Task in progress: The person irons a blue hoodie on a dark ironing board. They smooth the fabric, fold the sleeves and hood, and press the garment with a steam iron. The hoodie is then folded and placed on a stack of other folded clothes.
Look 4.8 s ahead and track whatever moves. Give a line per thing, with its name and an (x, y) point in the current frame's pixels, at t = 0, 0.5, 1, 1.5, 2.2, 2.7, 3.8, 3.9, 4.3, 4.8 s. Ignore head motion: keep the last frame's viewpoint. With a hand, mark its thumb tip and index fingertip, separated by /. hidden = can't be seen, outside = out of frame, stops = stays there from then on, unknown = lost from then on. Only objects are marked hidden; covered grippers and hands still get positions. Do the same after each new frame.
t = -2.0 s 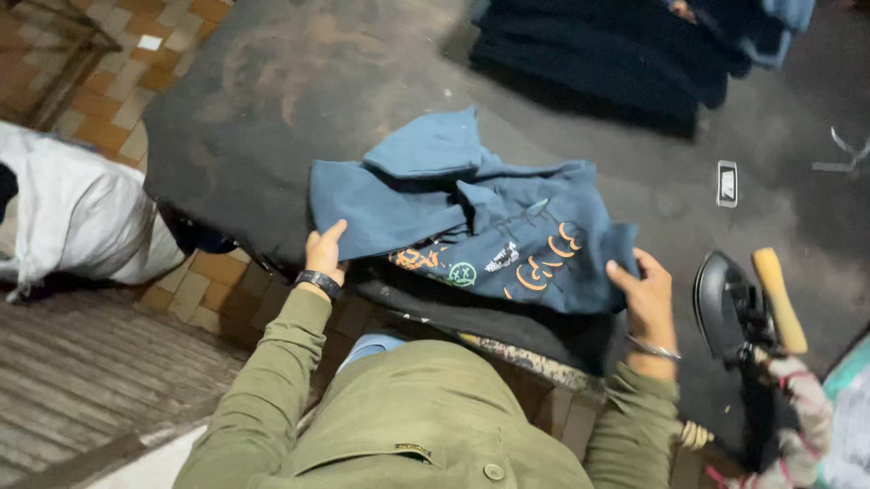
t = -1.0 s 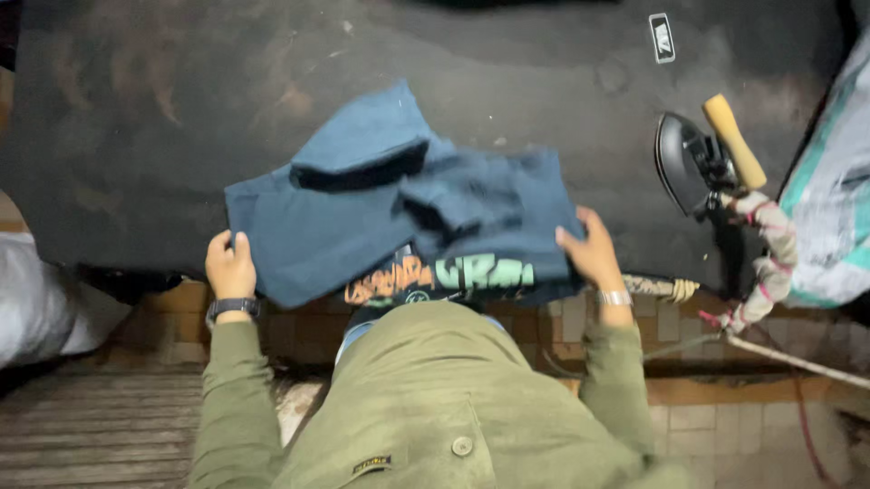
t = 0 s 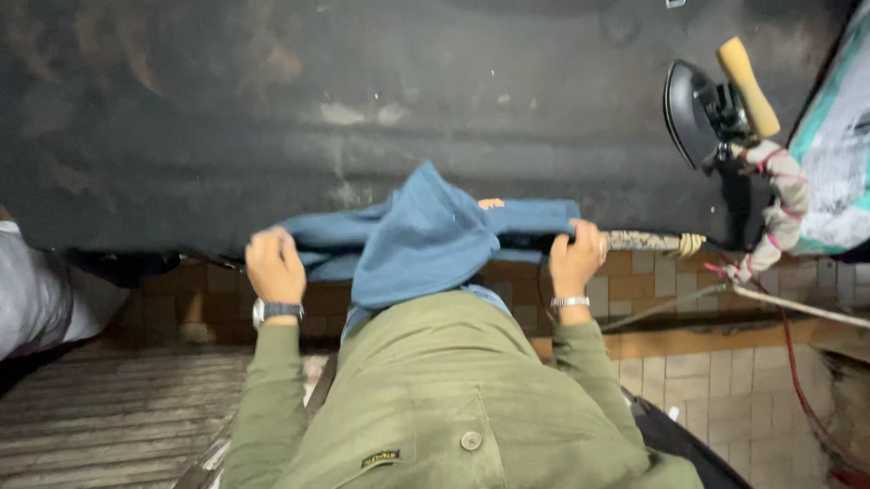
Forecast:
blue graffiti-print hoodie: (424, 238) (544, 250) (552, 280) (451, 99) (442, 142) (442, 159) (469, 133) (480, 137) (456, 129) (382, 148)
left hand: (287, 236)/(286, 234) (289, 172)/(281, 175) (287, 202)/(294, 167) outside (305, 221)/(313, 222) (312, 273)/(309, 268) outside (473, 24)/outside (376, 106)/(377, 84) (260, 134)/(194, 135)
right hand: (565, 231)/(569, 222) (787, 225)/(787, 218) (786, 234)/(787, 231) unknown

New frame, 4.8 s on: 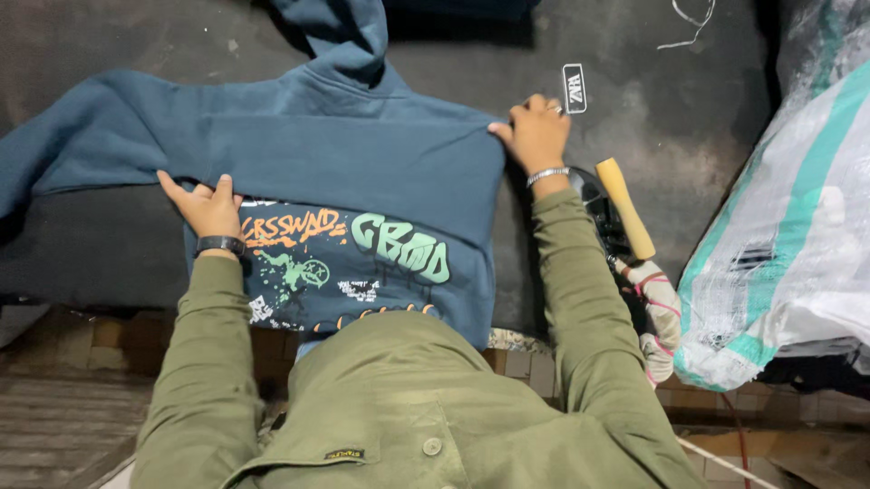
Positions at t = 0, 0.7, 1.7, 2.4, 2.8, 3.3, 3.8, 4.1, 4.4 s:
blue graffiti-print hoodie: (340, 204) (384, 202) (370, 212) (387, 217) (380, 213) (352, 229) (385, 221) (398, 218) (395, 214)
left hand: (225, 178)/(159, 172) (381, 205)/(371, 165) outside outside (25, 216)/outside (26, 138)/(18, 125) (258, 201)/(247, 163) (308, 206)/(291, 162) (310, 163)/(304, 127)
right hand: (489, 130)/(511, 123) (456, 214)/(480, 185) (462, 213)/(475, 202) (465, 219)/(477, 211) (461, 218)/(475, 207) (463, 205)/(478, 194) (476, 186)/(490, 164) (549, 188)/(552, 181) (538, 198)/(560, 180)

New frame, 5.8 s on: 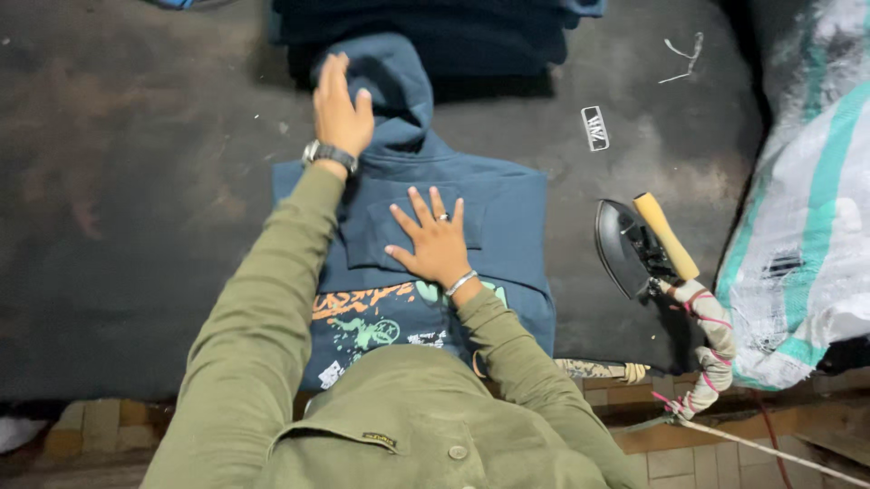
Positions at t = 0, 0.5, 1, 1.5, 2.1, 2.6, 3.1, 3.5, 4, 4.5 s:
blue graffiti-print hoodie: (415, 251) (425, 259) (396, 266) (395, 282) (397, 271) (403, 269) (404, 263) (404, 265) (399, 259) (399, 266)
left hand: (364, 94)/(341, 56) (382, 278)/(379, 263) (364, 298)/(363, 269) (361, 280)/(366, 248) (302, 249)/(298, 245) (304, 259)/(295, 257) (304, 259)/(297, 257) (392, 263)/(397, 241) (423, 277)/(424, 239) (380, 255)/(378, 225)
right hand: (386, 249)/(392, 206) (407, 249)/(411, 218) (442, 242)/(444, 217) (380, 288)/(382, 257) (403, 289)/(417, 256) (415, 298)/(428, 288) (440, 296)/(434, 306) (415, 300)/(427, 304) (420, 298)/(419, 313) (404, 210)/(411, 186)

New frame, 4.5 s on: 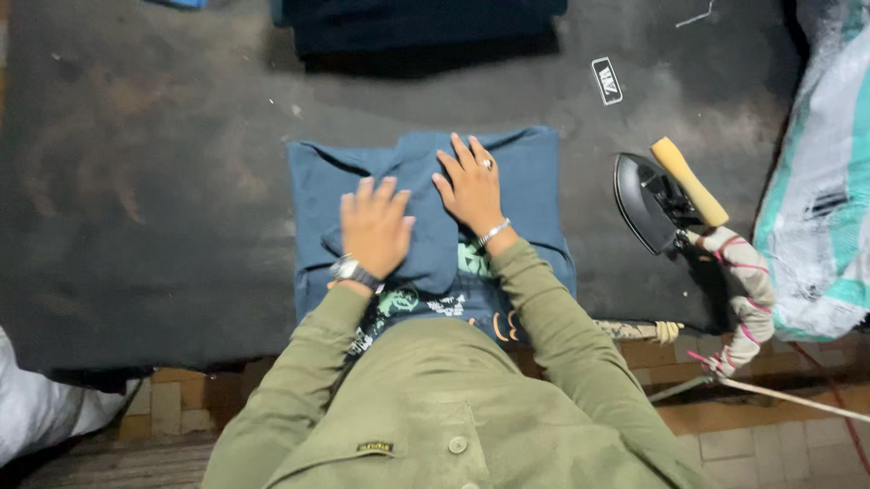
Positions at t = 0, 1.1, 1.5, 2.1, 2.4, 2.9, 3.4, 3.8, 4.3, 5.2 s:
blue graffiti-print hoodie: (430, 228) (417, 219) (409, 233) (385, 238) (394, 238) (406, 226) (406, 219) (413, 225) (410, 222) (441, 217)
black steam iron with wooden handle: (659, 197) (652, 183) (611, 153) (374, 136) (374, 180) (369, 244) (374, 251) (452, 160) (464, 141) (489, 148)
left hand: (411, 217)/(407, 187) (328, 224)/(313, 213) (311, 231)/(311, 224) (301, 229)/(299, 225) (299, 220)/(296, 221) (297, 214)/(292, 215) (295, 208)/(289, 209) (326, 236)/(327, 239) (423, 261)/(424, 267) (436, 255)/(434, 249)
right hand: (432, 171)/(438, 144) (658, 177)/(706, 157) (624, 164)/(645, 142) (372, 131)/(383, 108) (382, 177)/(383, 148) (383, 227)/(385, 213) (387, 235)/(383, 225) (461, 159)/(471, 143) (490, 123)/(493, 118) (445, 242)/(452, 241)

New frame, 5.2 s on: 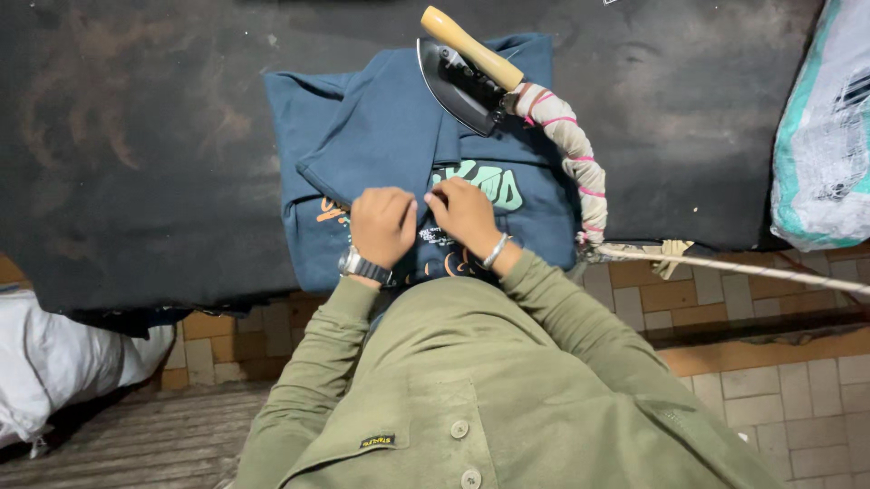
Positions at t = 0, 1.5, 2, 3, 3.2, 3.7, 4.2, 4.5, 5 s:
blue graffiti-print hoodie: (421, 163) (410, 181) (410, 181) (410, 181) (410, 181) (410, 181) (410, 181) (410, 181) (415, 188)
black steam iron with wooden handle: (465, 79) (445, 76) (429, 76) (258, 130) (282, 205) (503, 95) (616, 39) (643, 59) (643, 59)
left hand: (415, 204)/(412, 197) (435, 184)/(420, 144) (267, 249)/(255, 240) (250, 258)/(266, 256) (250, 259)/(270, 256) (244, 266)/(264, 264) (265, 302)/(263, 296) (318, 302)/(300, 293) (320, 319)/(316, 315)
right hand: (427, 189)/(435, 188) (449, 112)/(464, 85) (451, 83)/(453, 63) (272, 124)/(266, 97) (298, 183)/(290, 157) (509, 88)/(524, 60) (643, 42)/(665, 14) (542, 235)/(554, 222) (540, 292)/(552, 291)

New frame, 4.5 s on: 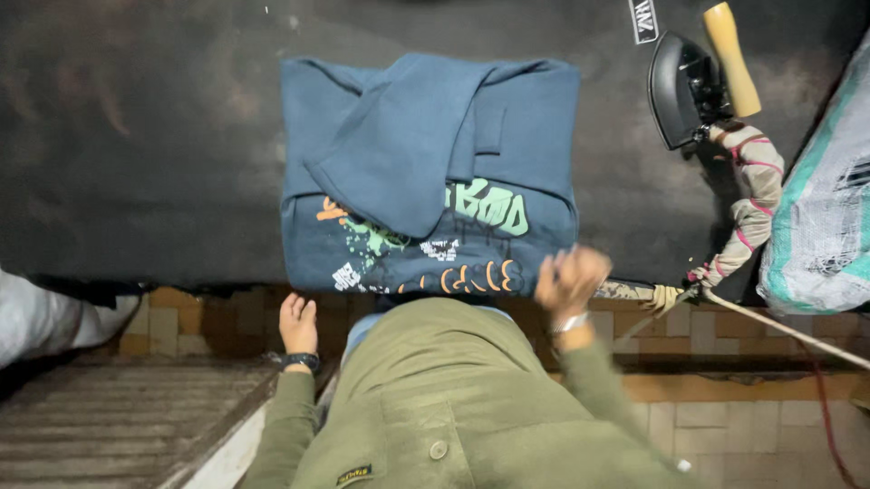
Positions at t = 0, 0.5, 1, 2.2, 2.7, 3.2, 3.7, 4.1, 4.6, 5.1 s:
blue graffiti-print hoodie: (430, 177) (426, 189) (427, 189) (417, 141) (397, 133) (361, 66) (402, 132) stops
black steam iron with wooden handle: (696, 84) (696, 84) (696, 84) (696, 84) (696, 84) (696, 84) (674, 97) (659, 94) (481, 78) (511, 48)
left hand: (314, 297)/(296, 285) (315, 314)/(311, 310) (248, 250)/(252, 240) (300, 223)/(275, 208) (504, 90)/(515, 101) (154, 159)/(186, 111) (383, 188)/(370, 160) (483, 221)/(481, 174) (370, 219)/(361, 196) (216, 218)/(222, 213)
right hand: (553, 253)/(569, 243) (541, 308)/(552, 308) (629, 238)/(624, 231) (554, 213)/(569, 219) (506, 201)/(524, 179) (562, 207)/(559, 171) (661, 138)/(684, 108) (670, 100)/(700, 84) (501, 73)/(526, 54) (516, 43)/(542, 26)

